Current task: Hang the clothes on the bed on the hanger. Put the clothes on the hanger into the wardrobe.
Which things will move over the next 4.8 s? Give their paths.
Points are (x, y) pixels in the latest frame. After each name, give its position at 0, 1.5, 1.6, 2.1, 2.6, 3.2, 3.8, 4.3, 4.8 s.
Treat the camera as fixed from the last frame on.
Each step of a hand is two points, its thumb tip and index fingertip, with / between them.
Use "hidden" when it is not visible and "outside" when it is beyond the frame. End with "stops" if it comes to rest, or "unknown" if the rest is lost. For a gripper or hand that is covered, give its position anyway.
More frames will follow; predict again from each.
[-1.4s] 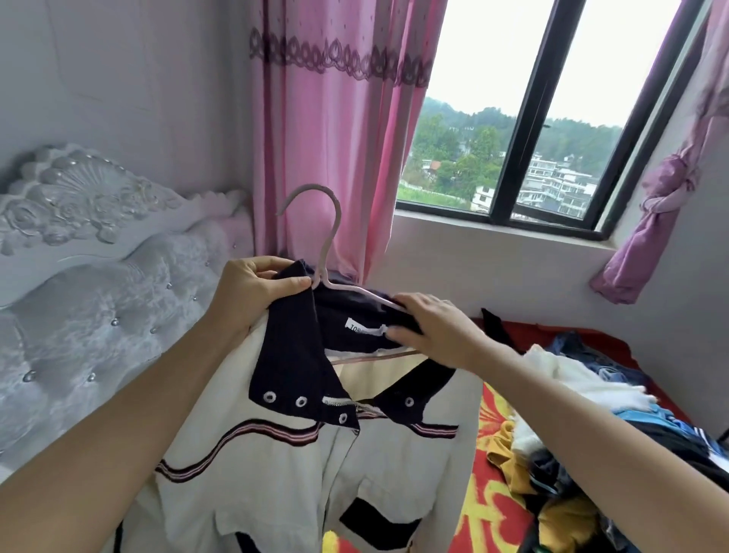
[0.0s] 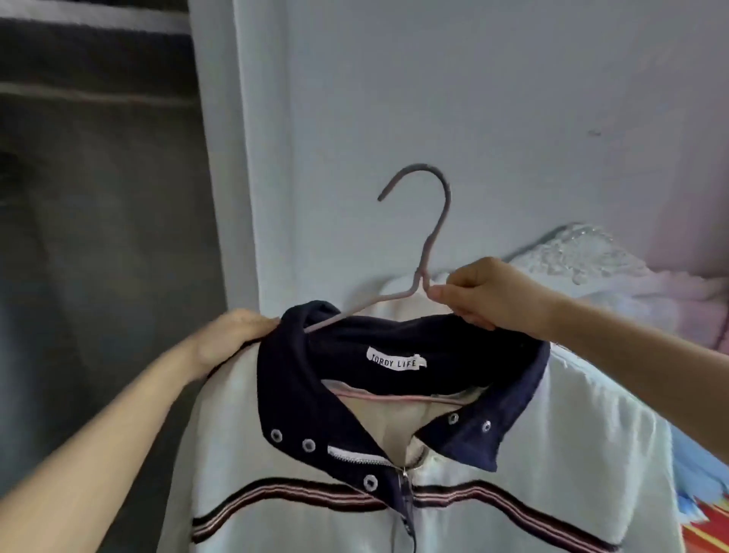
white jacket with navy collar: (404, 479) (221, 276) (226, 268) (261, 254) (216, 255) stops
pale pink hanger: (419, 291) (150, 146) (164, 138) (207, 137) (185, 139) stops
left hand: (306, 324)/(297, 350) (66, 213)/(58, 187) (76, 209)/(68, 185) (86, 187)/(85, 166) (30, 222)/(36, 221) outside outside outside outside
right hand: (421, 285)/(470, 310) (194, 154)/(179, 151) (205, 144)/(192, 140) (246, 142)/(235, 142) (205, 151)/(220, 141) outside outside outside outside

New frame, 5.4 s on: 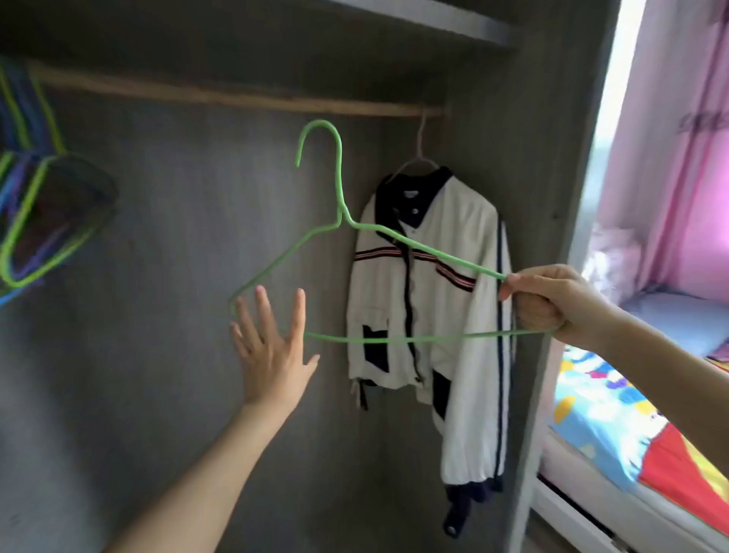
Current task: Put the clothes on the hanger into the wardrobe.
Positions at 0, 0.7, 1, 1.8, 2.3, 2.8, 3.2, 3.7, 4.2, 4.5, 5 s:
light green hanger: (353, 268) outside outside outside outside outside stops
left hand: (313, 374)/(293, 290) outside outside outside outside outside outside outside outside outside outside
right hand: (501, 282)/(502, 302) outside unknown

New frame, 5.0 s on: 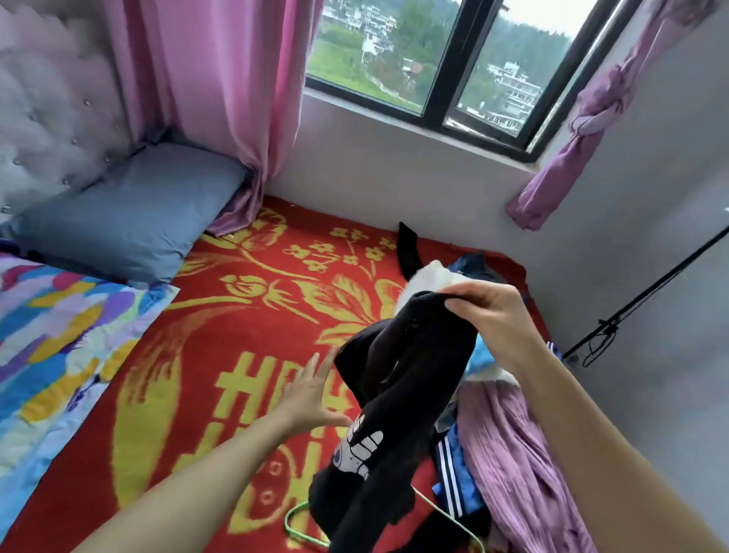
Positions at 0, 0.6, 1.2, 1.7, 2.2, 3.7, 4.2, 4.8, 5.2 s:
black and teal printed sweatshirt: (393, 405) (246, 348) (154, 389) (161, 463) (146, 448) (212, 388) (103, 330) (195, 439) (236, 428)
left hand: (350, 418)/(333, 341) (117, 305)/(121, 282) (77, 309)/(115, 268) (89, 424)/(142, 341) (73, 404)/(131, 326) (81, 256)/(71, 242) outside (128, 433)/(119, 444) (180, 424)/(177, 427)
right hand: (444, 307)/(435, 299) (339, 180)/(315, 170) (294, 308)/(281, 302) (172, 440)/(147, 426) (186, 412)/(185, 389) (338, 331)/(347, 307) (312, 201)/(308, 211) (314, 417)/(311, 427) (368, 408)/(370, 413)

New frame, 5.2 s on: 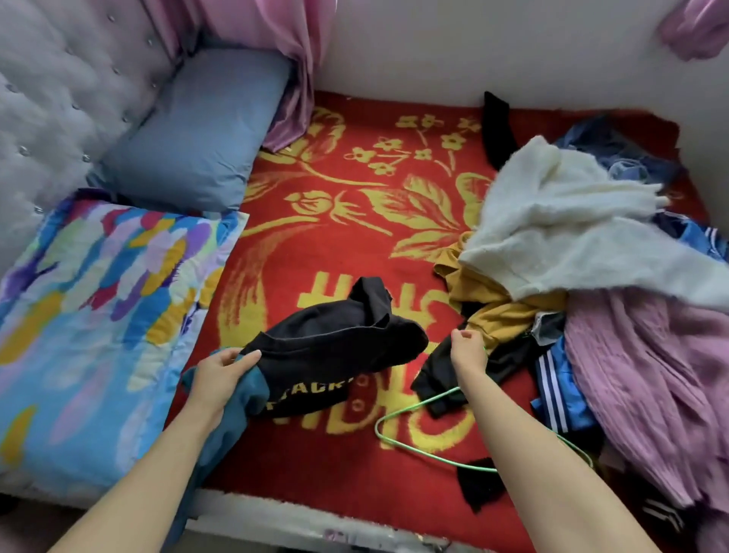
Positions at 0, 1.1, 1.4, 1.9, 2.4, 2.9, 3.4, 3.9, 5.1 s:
light green hanger: (467, 422) (468, 426) (455, 431) (430, 356) (218, 357) (223, 321) (184, 365) hidden hidden
black and teal printed sweatshirt: (313, 359) (325, 359) (316, 364) (283, 376) (185, 415) (147, 414) (151, 418) (158, 429) (116, 396)
left hand: (259, 357)/(258, 360) (294, 394)/(301, 387) (274, 406)/(281, 398) (238, 396)/(239, 386) (124, 331)/(113, 334) (76, 303)/(69, 300) (84, 310)/(78, 309) (136, 304)/(136, 287) (22, 191)/outside
right hand: (454, 332)/(457, 336) (467, 418)/(480, 412) (454, 411)/(471, 417) (441, 306)/(457, 330) (377, 235)/(393, 266) (403, 219)/(399, 241) (391, 235)/(391, 263) (284, 250)/(308, 293) (306, 345)/(295, 330)

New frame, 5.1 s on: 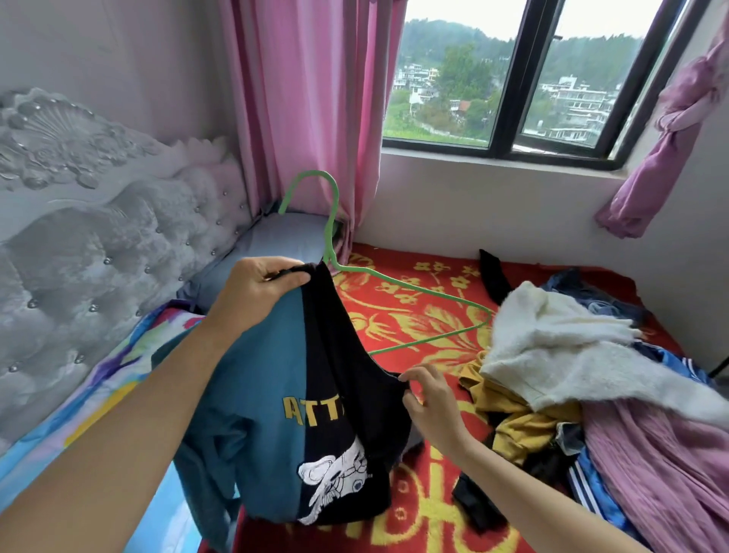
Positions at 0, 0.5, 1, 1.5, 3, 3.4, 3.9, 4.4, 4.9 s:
light green hanger: (336, 279) (302, 247) (207, 276) (275, 266) (275, 149) outside hidden hidden hidden
black and teal printed sweatshirt: (302, 405) (275, 400) (277, 415) (289, 418) (241, 374) (67, 462) hidden hidden hidden
left hand: (306, 278)/(318, 267) (275, 248)/(284, 236) (193, 277)/(195, 273) (243, 277)/(246, 259) (112, 196)/(115, 186) outside unknown
right hand: (406, 391)/(396, 382) (367, 384)/(357, 365) (444, 332)/(462, 325) (366, 268)/(351, 264) (291, 165)/(304, 181) (98, 167)/(121, 189) unknown

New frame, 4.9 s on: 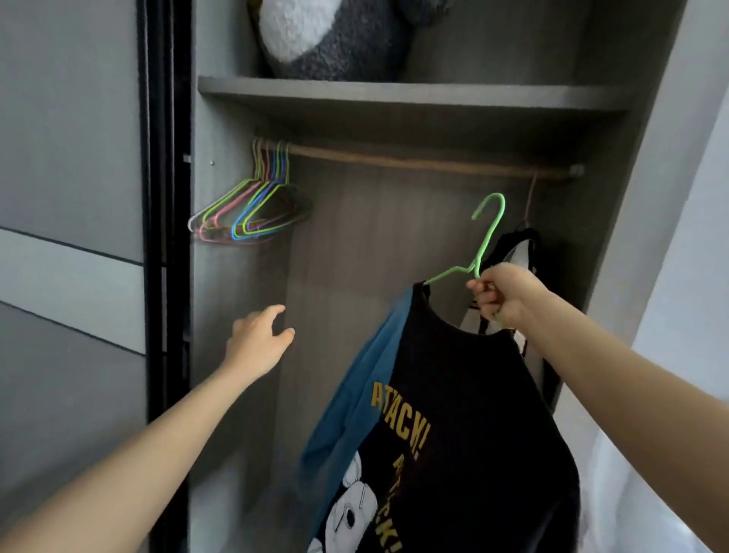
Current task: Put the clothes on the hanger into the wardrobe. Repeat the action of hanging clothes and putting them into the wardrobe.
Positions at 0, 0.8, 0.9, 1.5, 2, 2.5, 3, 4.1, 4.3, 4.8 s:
light green hanger: (473, 271) (408, 175) (406, 173) (325, 196) (325, 196) (325, 196) (325, 196) (325, 196) (325, 196) hidden
black and teal printed sweatshirt: (444, 439) (430, 270) (429, 266) (370, 263) stops
lime green hanger: (268, 205) (268, 205) (268, 205) (268, 205) (268, 201) (287, 188) (321, 183) (357, 203) (367, 229) outside
left hand: (292, 327)/(283, 305) (326, 250)/(321, 229) (332, 249)/(326, 228) (312, 246)/(312, 241) (206, 234)/(203, 222) (180, 241)/(183, 213) (181, 241)/(183, 213) (313, 309)/(310, 268) (345, 322)/(333, 265) outside/(637, 505)
right hand: (482, 289)/(472, 282) (506, 204)/(496, 196) (509, 203)/(499, 196) (457, 195)/(472, 194) (260, 208)/(263, 218) (275, 195)/(282, 207) (311, 198)/(319, 210) (385, 214)/(382, 225) (449, 254)/(439, 272) unknown

